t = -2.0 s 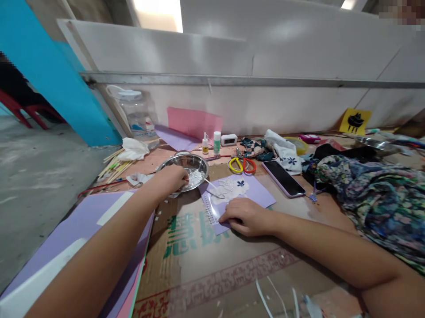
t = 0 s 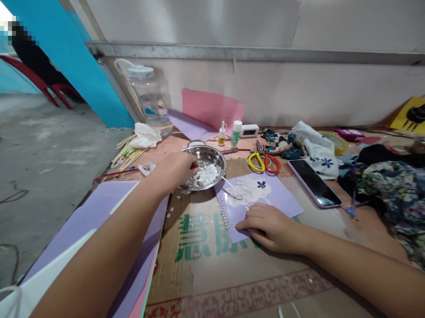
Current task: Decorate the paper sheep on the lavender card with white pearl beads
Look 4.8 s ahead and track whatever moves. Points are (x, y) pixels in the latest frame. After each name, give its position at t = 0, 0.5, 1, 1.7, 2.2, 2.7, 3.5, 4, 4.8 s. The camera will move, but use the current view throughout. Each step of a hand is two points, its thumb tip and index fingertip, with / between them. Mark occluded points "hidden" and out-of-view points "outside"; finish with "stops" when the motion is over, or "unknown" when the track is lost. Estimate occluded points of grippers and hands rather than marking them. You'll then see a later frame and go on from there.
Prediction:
small white pearl bead: hidden hidden (241, 207) (246, 215) (247, 213) hidden hidden hidden hidden
left hand: (194, 169)/(194, 173) (231, 187)/(234, 191) (236, 207)/(241, 211) (244, 214)/(246, 217) (244, 215)/(246, 217) (239, 210)/(241, 210) (237, 222)/(239, 222) (238, 234)/(241, 236) (240, 233)/(238, 234)
right hand: (247, 228)/(238, 233) (245, 232)/(240, 232) (244, 217)/(243, 214) (248, 217)/(247, 219) (250, 218)/(247, 219) (249, 215)/(247, 217) (251, 227)/(246, 231) stops

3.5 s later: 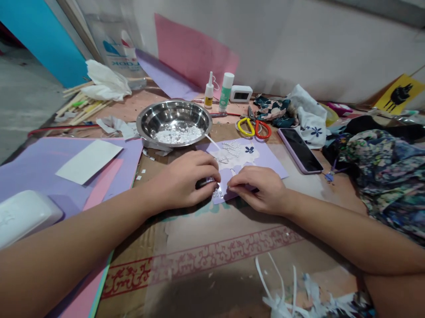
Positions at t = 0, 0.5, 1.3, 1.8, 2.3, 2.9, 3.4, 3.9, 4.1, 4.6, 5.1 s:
left hand: (217, 183)/(219, 184) (217, 195)/(220, 198) (219, 194)/(217, 197) (218, 194)/(217, 196) (218, 194)/(216, 196) (223, 187)/(225, 187) (223, 183)/(222, 188) (215, 176)/(217, 177) stops
right hand: (231, 188)/(226, 192) (229, 189)/(224, 192) (229, 189)/(225, 193) (229, 188)/(225, 192) (227, 189)/(223, 193) (226, 185)/(223, 189) (225, 183)/(220, 186) (222, 187)/(218, 192) (222, 188)/(218, 193) (225, 190)/(219, 194) (226, 189)/(220, 194)

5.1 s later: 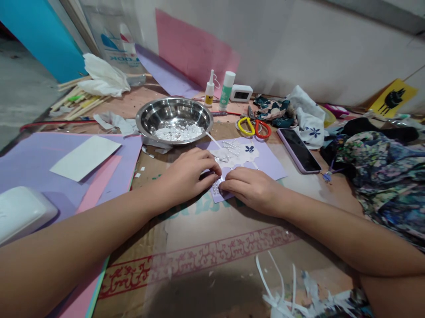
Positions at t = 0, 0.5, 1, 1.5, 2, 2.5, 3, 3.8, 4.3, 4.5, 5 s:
left hand: (218, 175)/(219, 177) (218, 176)/(218, 177) (218, 176)/(218, 178) (222, 185)/(220, 185) (214, 159)/(217, 160) (181, 138)/(182, 140) (177, 129)/(177, 134) (179, 140)/(173, 144) (192, 120)/(190, 126) (212, 139)/(214, 144) (230, 171)/(230, 175)
right hand: (227, 187)/(221, 192) (227, 194)/(224, 196) (226, 192)/(223, 194) (228, 191)/(227, 195) (227, 191)/(224, 194) (226, 190)/(224, 195) (225, 192)/(224, 195) (225, 192)/(223, 194) (225, 192)/(224, 195) (225, 192)/(224, 194) (232, 177)/(233, 178)

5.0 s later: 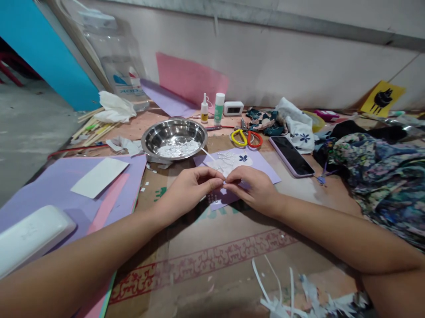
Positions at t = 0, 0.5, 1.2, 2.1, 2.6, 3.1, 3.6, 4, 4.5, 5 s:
left hand: (223, 181)/(224, 184) (224, 186)/(225, 186) (209, 177)/(202, 187) (212, 190)/(214, 193) (211, 191)/(213, 194) (212, 190)/(213, 194) (212, 190)/(213, 194) (212, 190)/(214, 193) (212, 191)/(213, 194) (168, 138)/(173, 140)
right hand: (223, 186)/(226, 187) (226, 184)/(221, 186) (227, 184)/(224, 189) (221, 196)/(218, 199) (220, 200)/(219, 200) (221, 201)/(219, 202) (222, 200)/(219, 201) (222, 198)/(219, 201) stops

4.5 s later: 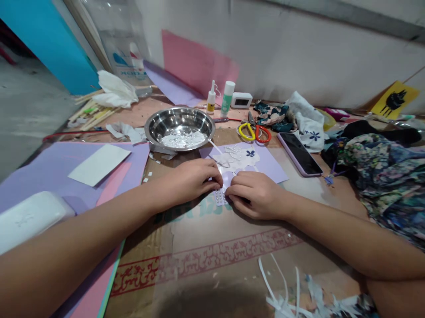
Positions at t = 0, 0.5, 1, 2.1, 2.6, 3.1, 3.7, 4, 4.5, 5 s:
steel bowl of white beads: (179, 129) (179, 129) (173, 129) (172, 127) (170, 126) stops
left hand: (217, 184)/(218, 187) (173, 123)/(178, 126) (181, 151)/(182, 149) (181, 149)/(180, 156) (180, 143)/(180, 148) (181, 140)/(179, 143) (227, 176)/(227, 182) (230, 177)/(231, 181) (228, 175)/(231, 178) (208, 147)/(207, 150)
right hand: (229, 194)/(227, 198) (229, 194)/(227, 197) (228, 193)/(226, 198) (228, 194)/(225, 198) (228, 194)/(225, 197) (228, 193)/(225, 197) (232, 181)/(227, 181) (233, 179)/(229, 180) (233, 177)/(229, 179) (232, 180)/(227, 179)

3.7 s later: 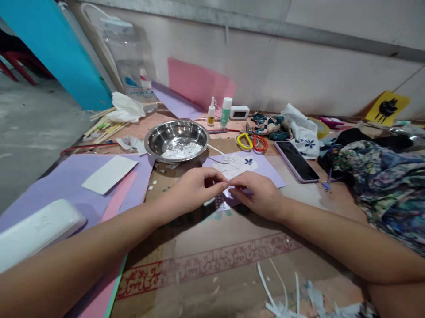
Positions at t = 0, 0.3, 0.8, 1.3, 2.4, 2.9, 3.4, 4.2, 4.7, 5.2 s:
left hand: (226, 185)/(227, 190) (229, 186)/(230, 189) (228, 184)/(231, 187) (208, 158)/(208, 161) (182, 162)/(183, 167) (183, 163)/(181, 168) (185, 163)/(182, 169) (186, 162)/(185, 165) (187, 156)/(185, 162) (226, 184)/(228, 189)

